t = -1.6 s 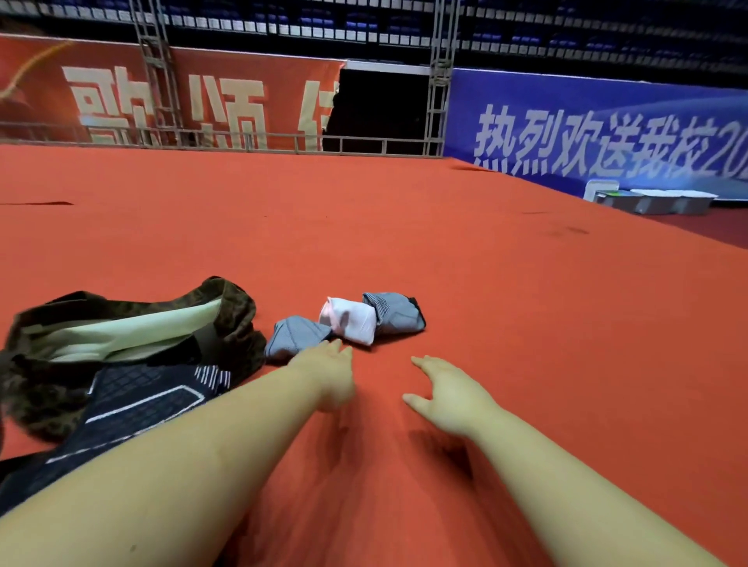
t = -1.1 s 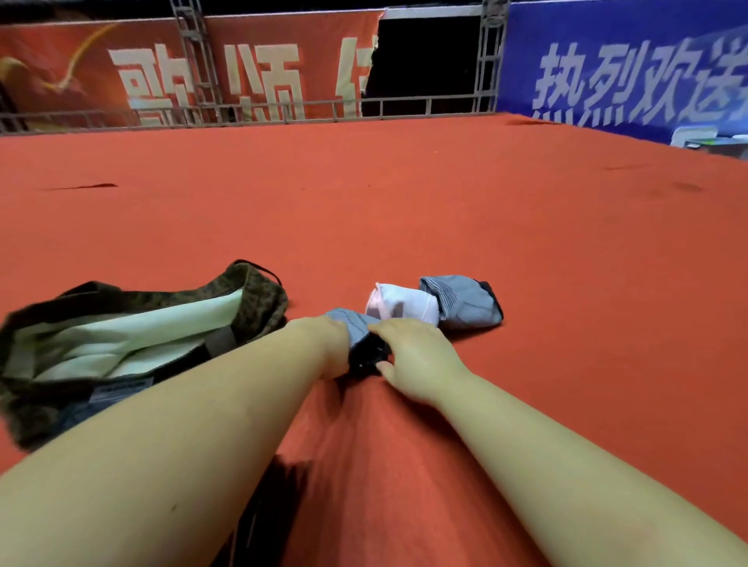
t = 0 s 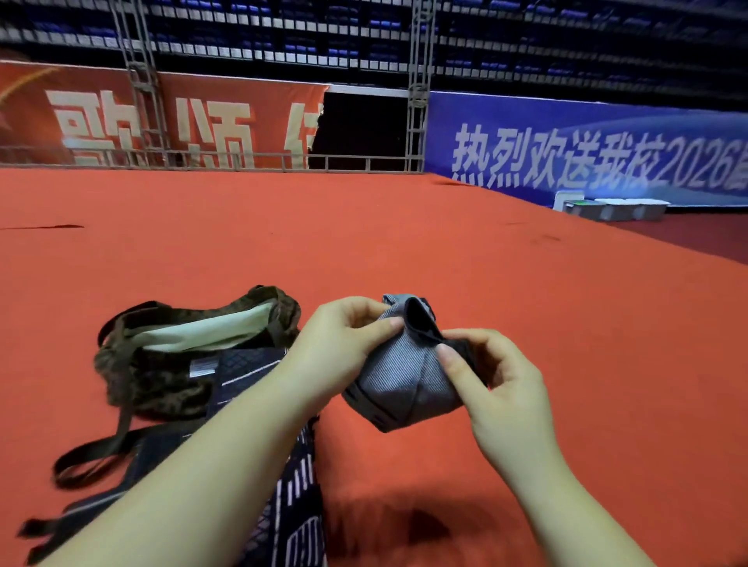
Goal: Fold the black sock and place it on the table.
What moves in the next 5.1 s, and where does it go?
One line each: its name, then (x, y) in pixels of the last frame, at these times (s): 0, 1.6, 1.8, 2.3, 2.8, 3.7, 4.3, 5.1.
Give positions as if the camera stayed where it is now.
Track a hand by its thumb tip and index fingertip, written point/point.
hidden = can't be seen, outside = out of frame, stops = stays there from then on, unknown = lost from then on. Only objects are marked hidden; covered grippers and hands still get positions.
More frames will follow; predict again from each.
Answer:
black patterned sock with grey lining: (407, 372) (465, 467) (491, 482) (468, 475) (466, 466) (483, 466) (502, 453) (484, 494)
left hand: (402, 320)/(407, 325) (384, 429)/(404, 430) (440, 444)/(433, 471) (390, 458)/(412, 463) (373, 460)/(393, 464) (399, 442)/(413, 444) (417, 454)/(420, 454) (436, 517)/(422, 515)
right hand: (434, 349)/(436, 340) (490, 420)/(509, 435) (494, 422)/(510, 437) (498, 425)/(508, 442) (523, 414)/(525, 440) (542, 429)/(546, 451) (535, 442)/(539, 440) (465, 530)/(463, 474)

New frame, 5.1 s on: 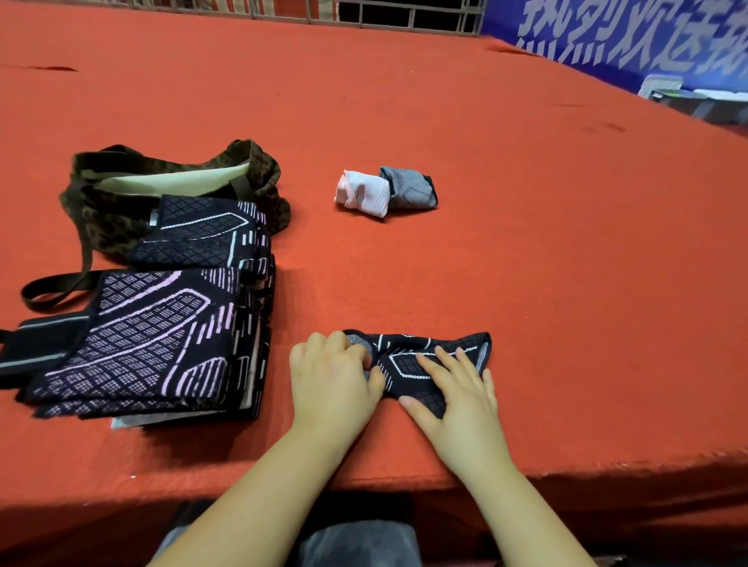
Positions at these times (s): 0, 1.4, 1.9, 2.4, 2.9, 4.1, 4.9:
black patterned sock with grey lining: (415, 365) (417, 373) (432, 376) (425, 380) (422, 379) (416, 388) (429, 402)
left hand: (378, 382)/(363, 378) (360, 356)/(343, 339) (334, 344)/(338, 372) (337, 356)/(330, 326) (340, 356)/(328, 348) (409, 331)/(413, 338) (434, 352)/(407, 316)
right hand: (397, 395)/(414, 349) (454, 373)/(484, 328) (360, 372)/(358, 331) (403, 377)/(416, 338) (474, 379)/(512, 358) (429, 394)/(462, 356) (463, 419)/(456, 372)

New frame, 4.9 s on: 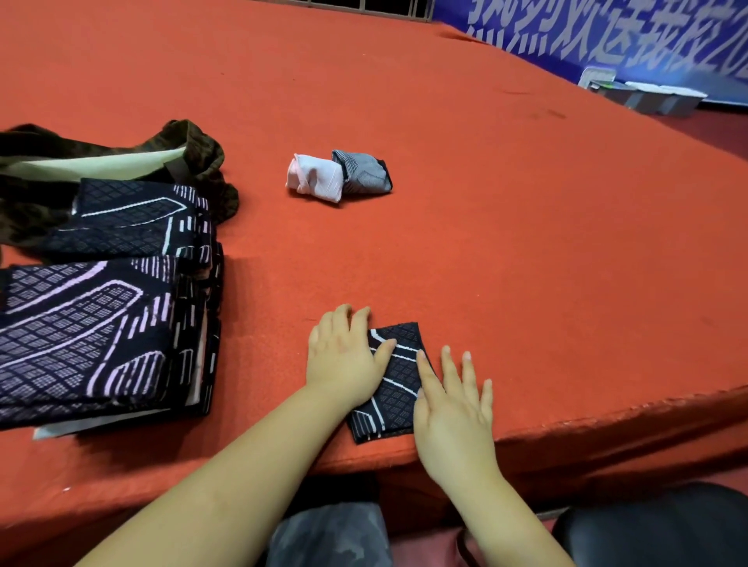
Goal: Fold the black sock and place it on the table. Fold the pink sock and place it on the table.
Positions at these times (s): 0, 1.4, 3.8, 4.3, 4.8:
black patterned sock with grey lining: (392, 383) (303, 228) (118, 206) stops
left hand: (392, 332)/(364, 299) (310, 162)/(309, 192) unknown
right hand: (420, 395)/(414, 351) (346, 221)/(370, 219) unknown

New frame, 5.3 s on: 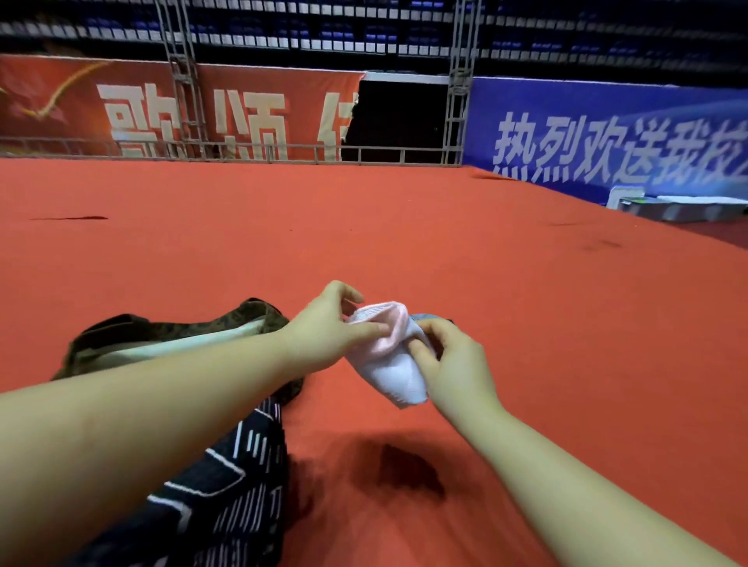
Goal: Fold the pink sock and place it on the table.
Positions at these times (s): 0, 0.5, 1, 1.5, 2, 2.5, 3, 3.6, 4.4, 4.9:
pink sock: (389, 353) (403, 518) outside outside (311, 551) outside outside outside outside outside
left hand: (397, 326)/(367, 306) (391, 430)/(373, 450) (280, 517)/(294, 545) (196, 546)/(225, 552) (157, 534)/(184, 531) (227, 519)/(246, 531) (312, 523)/(332, 555) outside (319, 554)/outside outside
right hand: (412, 339)/(403, 331) (423, 396)/(418, 438) (403, 506)/(392, 530) (431, 547)/outside (445, 532)/outside (499, 542)/(488, 548) outside outside outside outside/(453, 539)

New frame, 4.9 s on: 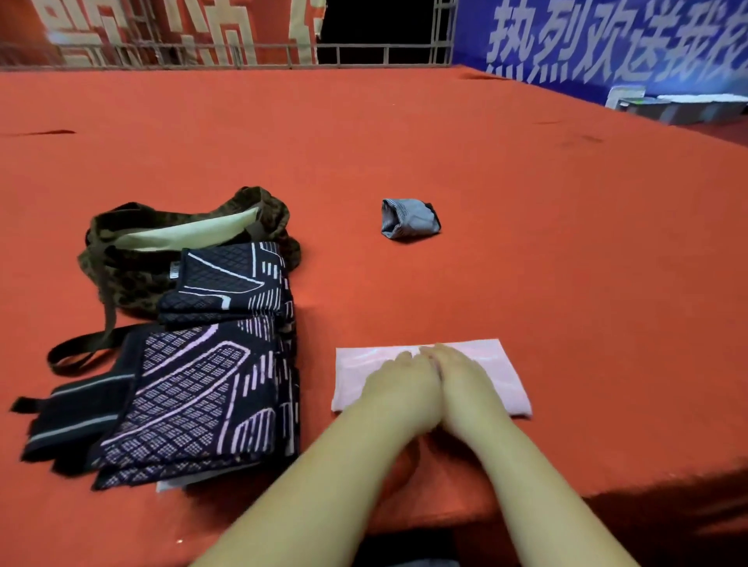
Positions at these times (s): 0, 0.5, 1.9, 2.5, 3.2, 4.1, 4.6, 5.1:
pink sock: (430, 368) (422, 381) (475, 374) (467, 372) (458, 312) (193, 336) (202, 379) (176, 387)
left hand: (430, 388)/(426, 357) (381, 381)/(357, 347) (470, 382)/(454, 336) (470, 387)/(455, 343) (467, 305)/(474, 316) (130, 299)/(123, 339) (156, 345)/(122, 382) (149, 376)/(182, 325)
right hand: (422, 370)/(422, 341) (435, 378)/(456, 339) (498, 391)/(506, 367) (482, 370)/(509, 340) (445, 351)/(451, 338) (237, 304)/(260, 318) (225, 351)/(261, 331) (147, 412)/(178, 343)

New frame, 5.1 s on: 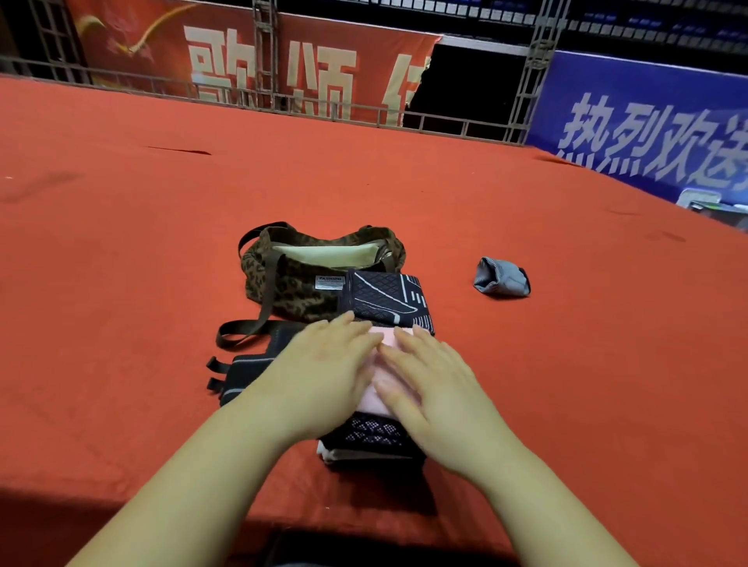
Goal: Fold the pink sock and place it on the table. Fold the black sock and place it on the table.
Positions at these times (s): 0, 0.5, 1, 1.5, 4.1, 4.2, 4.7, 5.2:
pink sock: (381, 372) (431, 382) stops
black patterned sock with grey lining: (503, 277) (503, 277) (503, 277) (503, 277) hidden (572, 408) (586, 412) (586, 416)
left hand: (377, 357)/(377, 327) (420, 348)/(423, 308) (528, 317)/(522, 291) (502, 290)/(502, 262) unknown
right hand: (380, 383)/(374, 339) (428, 367)/(433, 321) (547, 343)/(545, 305) (515, 311)/(520, 283) unknown

